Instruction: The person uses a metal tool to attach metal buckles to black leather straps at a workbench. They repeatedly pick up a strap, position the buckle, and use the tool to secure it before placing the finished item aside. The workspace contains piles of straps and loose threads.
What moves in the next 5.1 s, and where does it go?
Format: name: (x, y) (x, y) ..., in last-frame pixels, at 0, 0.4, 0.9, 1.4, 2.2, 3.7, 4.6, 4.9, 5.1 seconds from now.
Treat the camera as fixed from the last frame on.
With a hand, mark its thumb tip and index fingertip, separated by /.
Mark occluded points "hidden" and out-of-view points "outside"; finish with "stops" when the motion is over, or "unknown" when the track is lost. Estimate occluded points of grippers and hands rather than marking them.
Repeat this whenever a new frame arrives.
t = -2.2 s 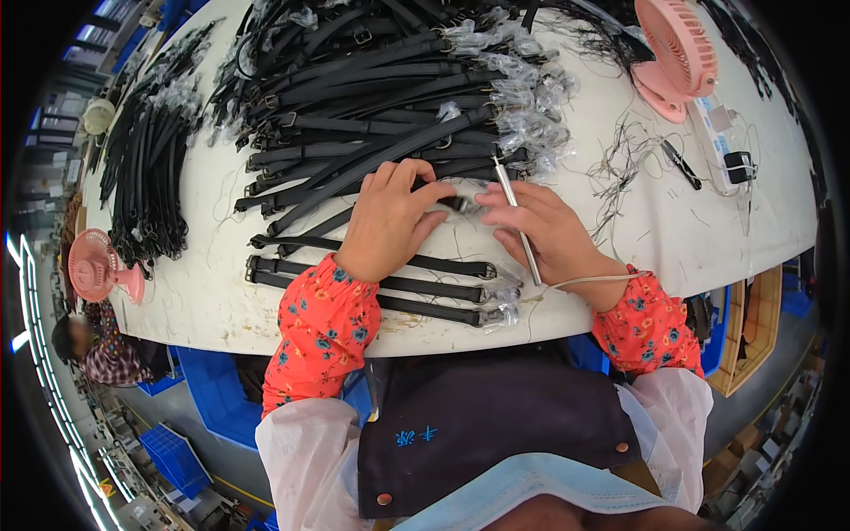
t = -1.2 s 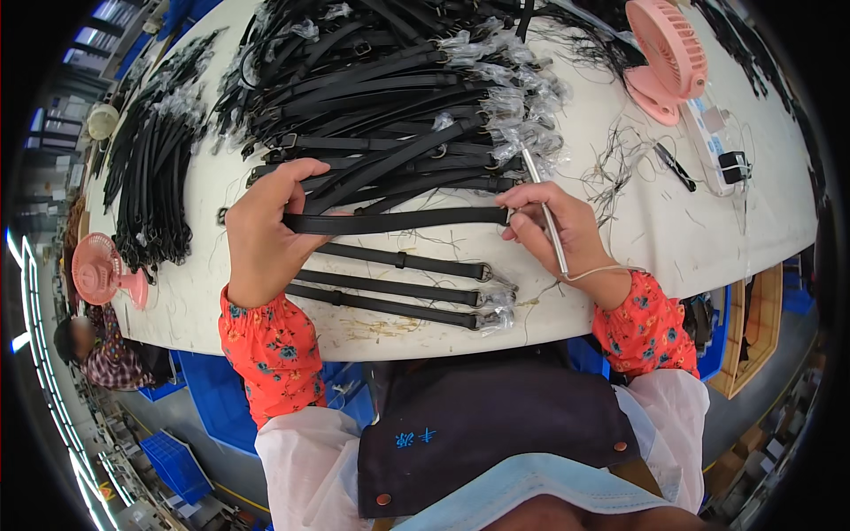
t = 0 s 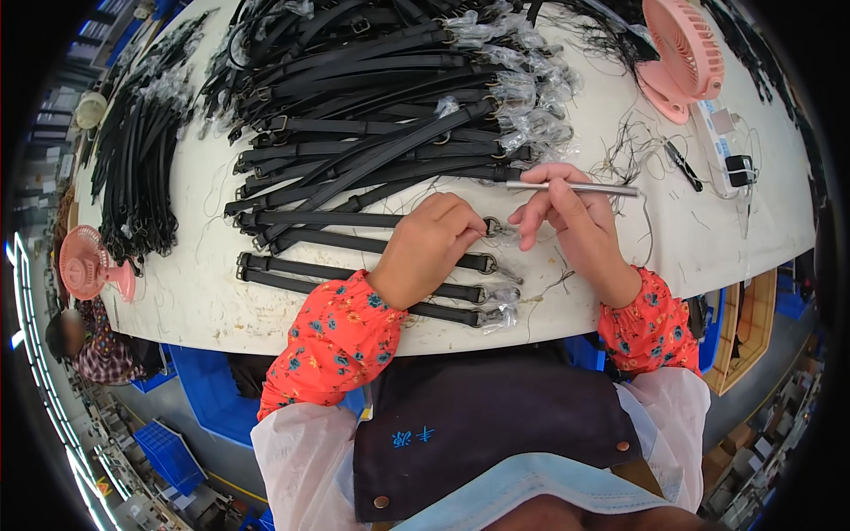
corded silver pen-shaped tool: (568, 187) (552, 209) (559, 204) (543, 214) (540, 215) (542, 212) (561, 204) stops
left hand: (474, 231)/(479, 224) (458, 221)/(459, 212) (473, 235)/(469, 224) (465, 217)/(460, 212) (465, 219)/(460, 213) (464, 234)/(466, 229) (457, 240)/(459, 229) (464, 238)/(466, 220) (458, 238)/(460, 230)
right hand: (556, 183)/(522, 184) (526, 206)/(505, 233) (536, 199)/(513, 224) (517, 214)/(497, 230) (514, 213)/(497, 230) (516, 209)/(498, 224) (537, 202)/(507, 206) stops

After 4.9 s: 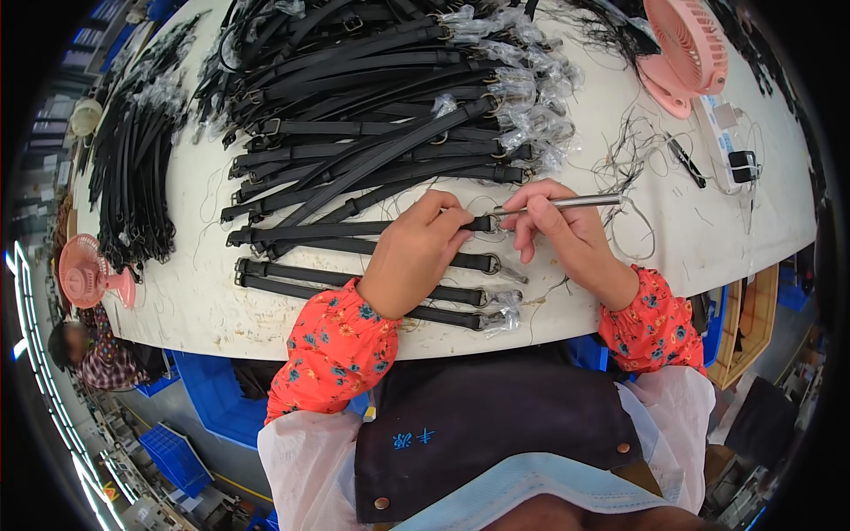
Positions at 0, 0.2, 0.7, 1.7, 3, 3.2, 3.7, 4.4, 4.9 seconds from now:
corded silver pen-shaped tool: (558, 203) (555, 203) (554, 203) (543, 209) (545, 209) (545, 209) (548, 209) (552, 210) (512, 234)
left hand: (464, 239)/(465, 221) (458, 239)/(459, 231) (459, 231)/(458, 226) (462, 230)/(458, 223) (463, 225)/(463, 216) (460, 220)/(461, 215) (460, 220)/(459, 214) (229, 175)/(230, 171) (367, 241)/(372, 220)
right hand: (535, 201)/(507, 209) (531, 200)/(505, 211) (532, 197)/(506, 212) (517, 208)/(498, 225) stops

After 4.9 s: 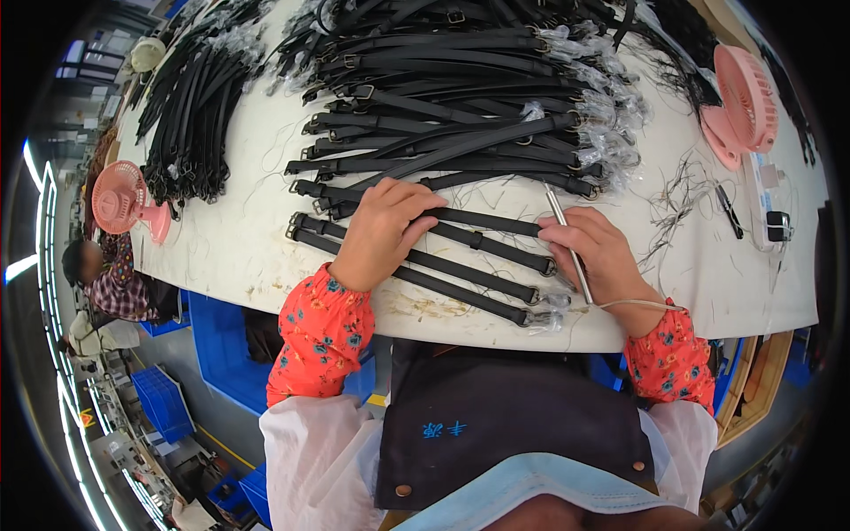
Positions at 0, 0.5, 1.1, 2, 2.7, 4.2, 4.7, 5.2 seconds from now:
black leather strap with buckle: (441, 214) (468, 207) (484, 207) (433, 211) (432, 213) (432, 208) (444, 215) (439, 219)
corded silver pen-shaped tool: (568, 243) (601, 230) (612, 221) (601, 213) (559, 220) (564, 222) (548, 232) (551, 231)
left hand: (430, 222)/(439, 202) (478, 216)/(482, 201) (494, 217)/(492, 208) (487, 205)/(485, 201) (487, 204)/(481, 201) (468, 194)/(462, 183) (466, 227)/(473, 205) (465, 222)/(475, 209)
right hand: (555, 245)/(547, 231) (584, 231)/(576, 218) (597, 222)/(590, 209) (583, 210)/(557, 207) (536, 221)/(515, 220) (539, 223)/(517, 220) (538, 239)/(523, 220) (540, 237)/(527, 217)

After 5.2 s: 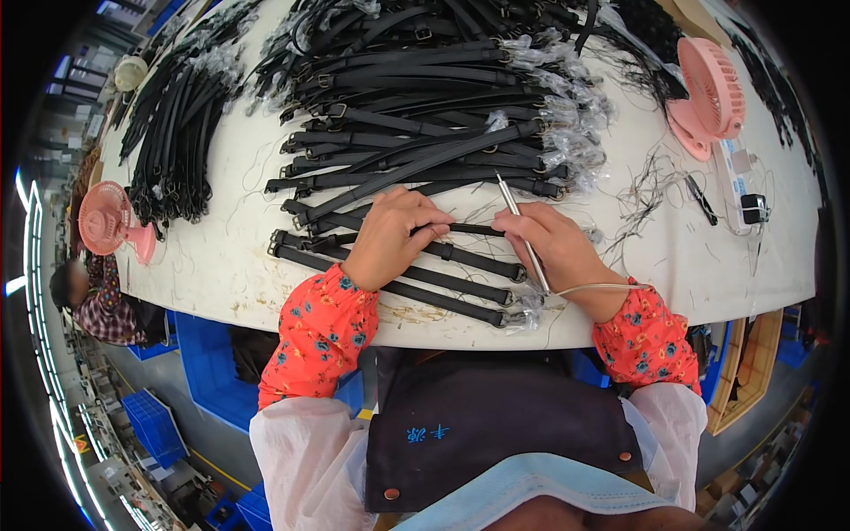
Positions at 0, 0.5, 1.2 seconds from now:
left hand: (440, 231)/(449, 218) (437, 216)/(438, 209) (430, 203)/(432, 205)

